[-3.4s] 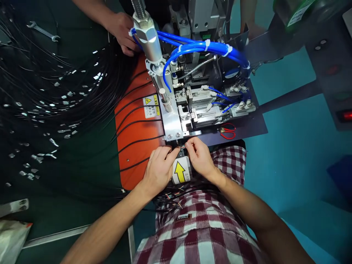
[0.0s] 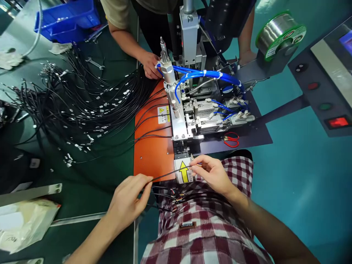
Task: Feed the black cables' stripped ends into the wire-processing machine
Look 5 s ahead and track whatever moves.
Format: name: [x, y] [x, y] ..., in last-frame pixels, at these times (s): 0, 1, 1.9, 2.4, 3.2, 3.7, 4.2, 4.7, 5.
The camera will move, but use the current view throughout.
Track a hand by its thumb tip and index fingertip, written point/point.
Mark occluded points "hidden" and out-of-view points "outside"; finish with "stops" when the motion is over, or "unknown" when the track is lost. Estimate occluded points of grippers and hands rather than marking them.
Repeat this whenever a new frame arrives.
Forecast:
black cable with stripped end: [132, 188] [139, 184] [139, 185] stops
left hand: [150, 184]/[154, 180] [190, 161]/[187, 164] [188, 161]/[188, 160] [189, 164]/[189, 161] [188, 164]/[189, 162] [186, 160]/[184, 158] [187, 163]/[186, 161] [185, 161]/[184, 164] [183, 164]/[183, 166]
right hand: [191, 166]/[191, 165] [195, 158]/[195, 158] [192, 162]/[191, 162] [192, 164]/[191, 164] [194, 169]/[189, 163] [191, 174]/[186, 162] [186, 163]/[188, 164] [183, 166]/[185, 169] [180, 167]/[182, 172]

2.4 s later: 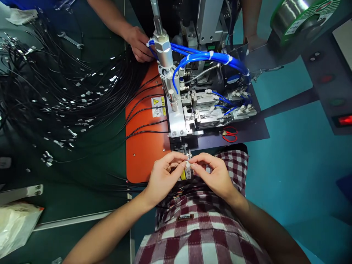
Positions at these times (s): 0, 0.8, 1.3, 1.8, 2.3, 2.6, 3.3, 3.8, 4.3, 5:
left hand: [188, 163]/[188, 159] [186, 163]/[187, 160] [184, 159]/[183, 156] [186, 162]/[185, 159] [183, 160]/[182, 163] [182, 163]/[181, 166] [185, 162]/[184, 166] [185, 162]/[184, 166] [185, 162]/[183, 166] [188, 164]/[188, 166]
right hand: [191, 163]/[190, 162] [194, 169]/[188, 162] [190, 174]/[185, 160] [185, 162]/[186, 163] [181, 165]/[184, 169] [178, 166]/[181, 172] [188, 164]/[189, 164] [192, 166]/[192, 166] [191, 167]/[189, 168] [192, 163]/[191, 166]

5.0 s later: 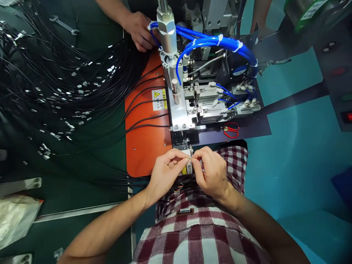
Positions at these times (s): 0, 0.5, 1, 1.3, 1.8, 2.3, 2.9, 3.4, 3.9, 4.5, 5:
left hand: [190, 159]/[190, 160] [188, 160]/[186, 159] [193, 168]/[194, 165] [187, 160]/[186, 160] [187, 159]/[186, 162] [187, 163]/[187, 165] [182, 159]/[182, 160] [190, 162]/[188, 161] [188, 157]/[185, 159] stops
right hand: [194, 158]/[193, 161] [191, 157]/[194, 162] [192, 161]/[194, 166] [191, 160]/[194, 165] [192, 157]/[192, 162] [189, 164]/[193, 171] [187, 162]/[187, 166] [192, 159]/[195, 162] [189, 159]/[188, 159] [191, 156]/[190, 156] [191, 155]/[191, 160]

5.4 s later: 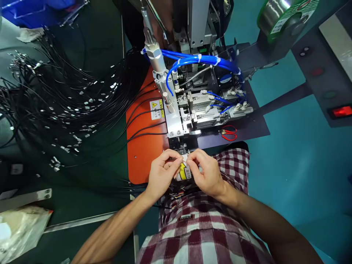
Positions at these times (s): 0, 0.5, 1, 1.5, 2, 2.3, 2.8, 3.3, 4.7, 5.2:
black cable with stripped end: [135, 189] [134, 175] [133, 173] [133, 174] [133, 174] [132, 174] [132, 175] [132, 174] [134, 173] [134, 177]
left hand: [182, 160]/[181, 162] [175, 150]/[181, 148] [175, 153]/[182, 146] [176, 152]/[182, 146] [177, 151]/[183, 145] [176, 152]/[182, 145] [177, 152]/[182, 146] [175, 151]/[180, 147] [173, 155]/[182, 146] [180, 158]/[184, 148]
right hand: [189, 160]/[189, 165] [187, 144]/[189, 148] [187, 142]/[189, 148] [187, 143]/[189, 147] [189, 143]/[190, 147] [189, 143]/[189, 147] [188, 142]/[189, 146] [194, 141]/[194, 144] [186, 146]/[188, 149] [188, 151]/[189, 154]

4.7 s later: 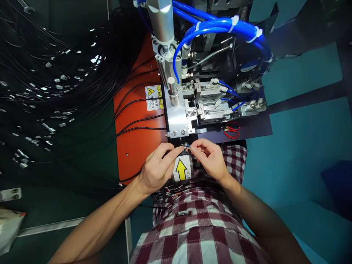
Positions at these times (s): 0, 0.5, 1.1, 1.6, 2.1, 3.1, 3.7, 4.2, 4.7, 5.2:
black cable with stripped end: [125, 180] [125, 185] [124, 195] [124, 196] [128, 194] [130, 195] [127, 198] [125, 199] [125, 198] [126, 187]
left hand: [174, 157]/[185, 148] [183, 162]/[187, 150] [187, 163]/[185, 166] [185, 169]/[186, 169] [185, 174]/[190, 172] [188, 175]/[193, 175] [189, 165]/[187, 168] [190, 165]/[185, 168] [189, 164]/[185, 166] [183, 155]/[186, 156]
right hand: [190, 147]/[192, 150] [192, 154]/[192, 157] [184, 168]/[186, 171] [197, 165]/[197, 167] [196, 170]/[195, 173] [199, 171]/[196, 175] [195, 163]/[193, 165] [190, 163]/[190, 166] [190, 161]/[190, 164] [193, 150]/[194, 155]

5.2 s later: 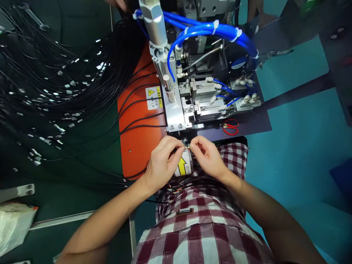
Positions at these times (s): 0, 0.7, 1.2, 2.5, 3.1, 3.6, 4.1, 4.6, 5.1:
left hand: [181, 148]/[184, 149] [173, 146]/[182, 140] stops
right hand: [192, 144]/[193, 149] [188, 137]/[189, 142] [190, 137]/[189, 142] [189, 137]/[190, 142] [189, 137]/[190, 142] [188, 138]/[189, 142] [194, 135]/[193, 136] [190, 138]/[189, 140] [190, 137]/[189, 141]

